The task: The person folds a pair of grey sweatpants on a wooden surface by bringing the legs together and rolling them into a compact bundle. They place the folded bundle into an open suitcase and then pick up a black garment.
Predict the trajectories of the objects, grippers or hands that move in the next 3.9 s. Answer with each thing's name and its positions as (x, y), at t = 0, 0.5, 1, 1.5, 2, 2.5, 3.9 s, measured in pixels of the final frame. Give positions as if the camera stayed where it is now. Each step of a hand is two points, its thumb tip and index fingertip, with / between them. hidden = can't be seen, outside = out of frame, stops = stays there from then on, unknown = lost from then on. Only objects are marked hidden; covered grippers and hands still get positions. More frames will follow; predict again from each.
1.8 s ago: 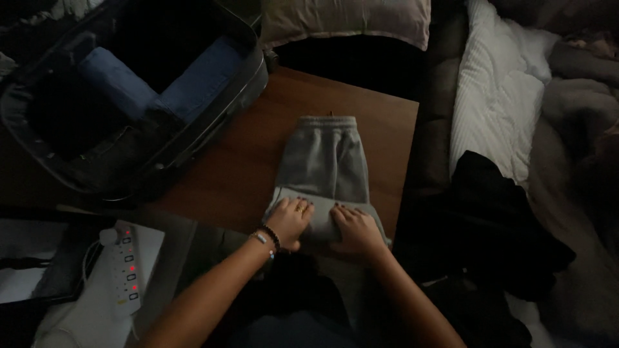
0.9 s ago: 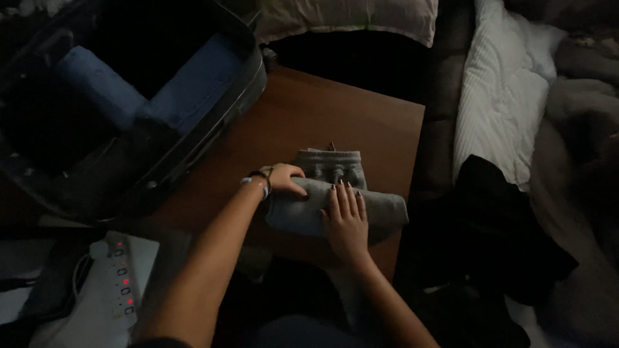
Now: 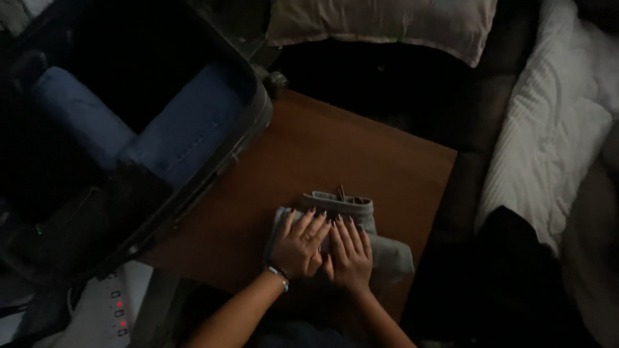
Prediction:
grey sweatpants: (340, 240) (340, 240) (348, 239) (328, 245) (334, 262) (314, 286) (8, 111)
left hand: (318, 250)/(326, 223) (319, 245)/(328, 218) (327, 242)/(330, 214) (268, 249)/(297, 230) (318, 257)/(299, 221) (271, 309)/(289, 262) (4, 137)/outside
right hand: (328, 252)/(335, 225) (326, 246)/(336, 220) (345, 255)/(337, 234) (316, 272)/(330, 221) (355, 270)/(339, 253) (344, 274)/(324, 243) (20, 109)/(31, 65)

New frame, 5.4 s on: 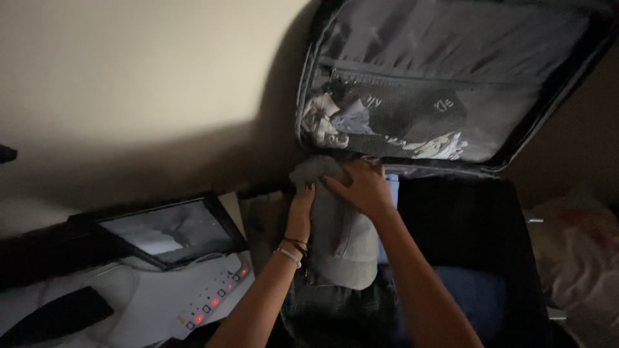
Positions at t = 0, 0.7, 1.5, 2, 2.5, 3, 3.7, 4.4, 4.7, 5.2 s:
grey sweatpants: (339, 224) (336, 221) (336, 225) (340, 225) (334, 219) (333, 216) (333, 219) (337, 216) (324, 212) (326, 213)
left hand: (310, 186)/(320, 188) (311, 191)/(313, 184) (345, 198)/(319, 175) (328, 193)/(312, 170) (323, 195)/(308, 177) (315, 218)/(309, 190) (303, 211)/(303, 189) (339, 236)/(336, 202) (358, 247)/(354, 211) (361, 251)/(364, 214)
right hand: (325, 181)/(341, 163) (328, 181)/(340, 154) (330, 207)/(327, 178) (331, 201)/(327, 181) (331, 198)/(328, 176) (319, 243)/(327, 211) (339, 241)/(359, 204) (344, 261)/(365, 228) (363, 316)/(385, 277) (376, 311)/(395, 288)

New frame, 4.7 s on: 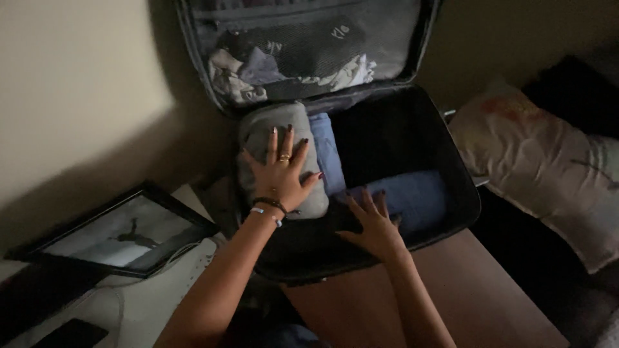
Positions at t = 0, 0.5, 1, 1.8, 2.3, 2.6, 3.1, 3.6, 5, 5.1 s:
black garment: hidden hidden outside outside outside outside (406, 297) (417, 312) outside outside
left hand: (316, 176)/(304, 146) (320, 178)/(311, 145) outside/(426, 326) outside outside outside/(429, 315) (383, 298)/(347, 267) (397, 342)/(383, 285) outside outside
right hand: (340, 236)/(351, 198) (350, 227)/(361, 203) (422, 333)/(450, 311) outside outside outside outside outside outside outside

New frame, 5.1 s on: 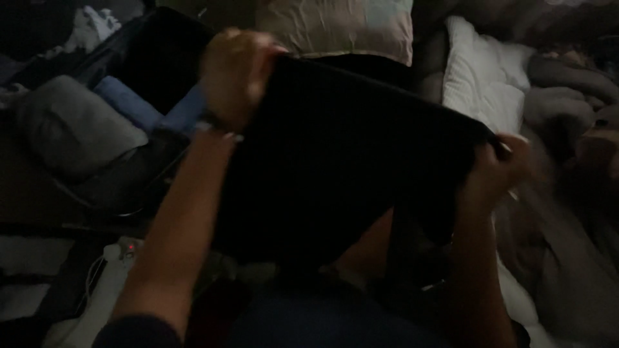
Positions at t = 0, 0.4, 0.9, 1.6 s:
black garment: (343, 155) (302, 187) (300, 188) (318, 187)
left hand: (282, 48)/(267, 46) (292, 226)/(276, 179) (224, 220)/(225, 203) (211, 188)/(222, 164)
right hand: (484, 142)/(493, 140) (338, 207)/(343, 193) (306, 227)/(310, 206) (434, 163)/(426, 152)

